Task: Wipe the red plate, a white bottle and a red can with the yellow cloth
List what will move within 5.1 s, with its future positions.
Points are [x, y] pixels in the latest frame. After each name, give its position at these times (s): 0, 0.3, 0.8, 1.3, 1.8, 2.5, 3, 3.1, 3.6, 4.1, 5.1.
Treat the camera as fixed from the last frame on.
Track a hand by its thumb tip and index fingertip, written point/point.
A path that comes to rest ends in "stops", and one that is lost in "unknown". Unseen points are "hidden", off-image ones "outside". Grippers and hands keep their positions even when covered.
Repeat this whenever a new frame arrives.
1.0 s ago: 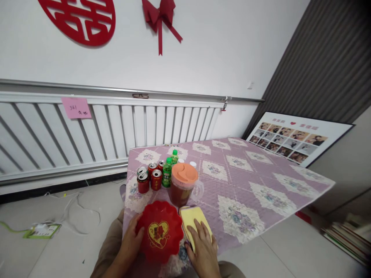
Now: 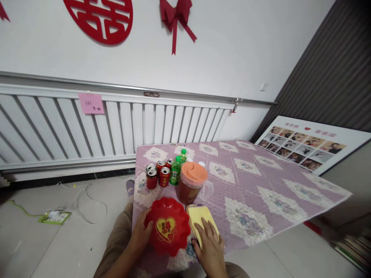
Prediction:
white bottle cap: [202, 164] [202, 164] [202, 164] [202, 164] [202, 164] [202, 164] [202, 164] [202, 164] [202, 164] [202, 164] [248, 165]
left hand: [150, 221]/[151, 210] [149, 221]/[151, 209] [148, 222]/[151, 209] [148, 221]/[151, 210] [149, 221]/[151, 210] [156, 207]/[154, 199] [164, 183]/[165, 200] [161, 183]/[166, 203] [162, 187]/[165, 203] [143, 194]/[148, 197] [145, 198]/[148, 199]
right hand: [198, 238]/[195, 225] [198, 239]/[194, 225] [200, 238]/[194, 225] [197, 237]/[193, 223] [200, 245]/[195, 231] [192, 217]/[192, 222] [199, 191]/[190, 207] [198, 191]/[190, 209] [194, 193]/[188, 210] [215, 169]/[218, 168] [237, 166]/[247, 160]

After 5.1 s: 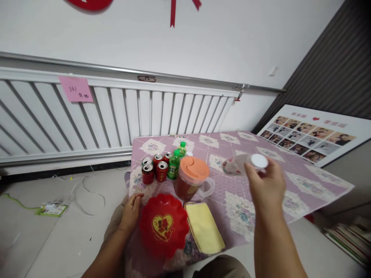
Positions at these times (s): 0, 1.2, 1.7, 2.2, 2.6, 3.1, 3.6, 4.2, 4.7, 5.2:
small white plastic bottle: [239, 164] [164, 216] [163, 218] [164, 215] [164, 214] [164, 214] [164, 213] [165, 214] [164, 215] [155, 223]
white bottle cap: [259, 161] [168, 207] [168, 207] [168, 205] [168, 204] [168, 204] [173, 201] [185, 216] [185, 217] [164, 236]
left hand: [139, 196]/[143, 196] [167, 224]/[165, 200] [167, 226]/[165, 201] unknown
right hand: [245, 163]/[258, 156] [166, 211]/[175, 195] [163, 210]/[170, 203] [162, 211]/[172, 193] [165, 211]/[172, 193] [164, 211]/[175, 191] [169, 207]/[179, 191] [184, 220]/[185, 215] [185, 221]/[186, 217] [162, 242]/[162, 236]

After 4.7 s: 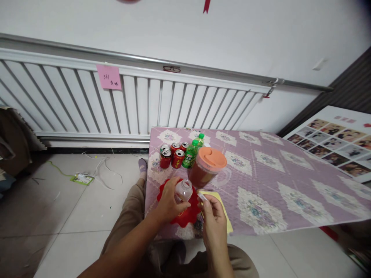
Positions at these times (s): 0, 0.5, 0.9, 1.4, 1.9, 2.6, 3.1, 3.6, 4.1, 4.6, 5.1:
small white plastic bottle: [183, 192] [181, 193] [181, 193] [181, 193] [181, 193] [183, 192] [182, 189] [183, 190] [183, 189] [184, 159] [189, 162]
white bottle cap: [202, 198] [185, 206] [171, 206] [165, 187] [161, 175] [161, 175] [161, 175] [161, 175] [161, 175] hidden hidden
left hand: [185, 202]/[179, 179] [185, 223]/[181, 206] [170, 214]/[170, 204] [155, 177]/[155, 169] [156, 177]/[158, 169] [182, 203]/[177, 181] [182, 199]/[175, 176] [183, 199]/[179, 179] [185, 198]/[179, 177] [187, 166]/[180, 152] [189, 167]/[185, 156]
right hand: [204, 199]/[203, 197] [185, 208]/[184, 205] [171, 205]/[170, 210] [162, 216]/[161, 218] [183, 215]/[183, 214] [184, 205]/[188, 191] [194, 202]/[196, 193] [195, 203]/[197, 195] [196, 207]/[196, 199] [204, 215]/[203, 207] [205, 218]/[203, 211]

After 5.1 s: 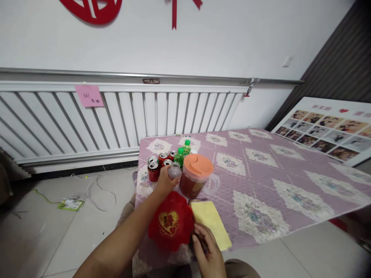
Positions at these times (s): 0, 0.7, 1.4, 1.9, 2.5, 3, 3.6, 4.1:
white bottle cap: hidden hidden [149, 190] [165, 198] [180, 220] [175, 207] [176, 163] [177, 166]
left hand: [176, 177]/[171, 166] [166, 179]/[165, 171] [149, 193]/[151, 185] [163, 203]/[169, 187] [172, 229]/[185, 210] [173, 210]/[179, 199] [173, 166]/[180, 161] [175, 168]/[180, 165]
right hand: [195, 235]/[192, 226] [193, 232]/[191, 223] [189, 235]/[186, 226] [185, 227]/[184, 216] [177, 222]/[176, 210] [182, 218]/[181, 207] [181, 240]/[176, 230] [178, 243]/[173, 233]

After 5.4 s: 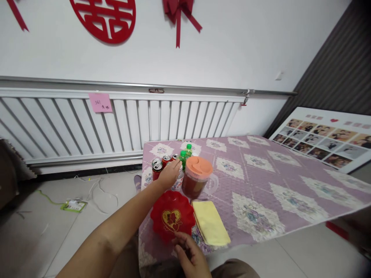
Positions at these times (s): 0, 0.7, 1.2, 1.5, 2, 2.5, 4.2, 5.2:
red can with black rim: [157, 171] [157, 170] [161, 184] [165, 196] [174, 202] [167, 204] [165, 202] [166, 194]
pitcher with orange lid: [196, 178] [196, 178] [196, 178] [196, 178] [196, 178] [196, 178] [216, 186] [202, 201]
left hand: [178, 172]/[182, 163] [159, 175]/[155, 167] unknown
right hand: [178, 244]/[174, 234] [173, 236]/[170, 230] [175, 226]/[173, 220] [170, 209]/[177, 195] [169, 207]/[176, 189] [177, 204]/[179, 190] [235, 175]/[239, 186] [212, 188]/[217, 194]

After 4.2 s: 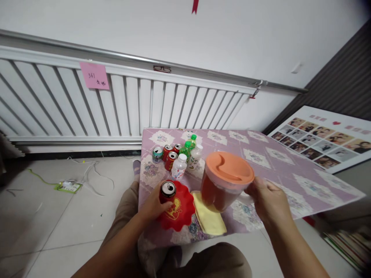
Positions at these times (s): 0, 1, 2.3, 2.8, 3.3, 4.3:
red can with black rim: [167, 194] [170, 186] stops
pitcher with orange lid: [224, 182] [205, 198] [197, 194] stops
left hand: [169, 203]/[166, 181] [171, 196]/[167, 174] [169, 195]/[165, 173] [168, 196]/[164, 174] stops
right hand: [251, 175]/[251, 186] [224, 187]/[227, 193] [213, 182]/[220, 190] stops

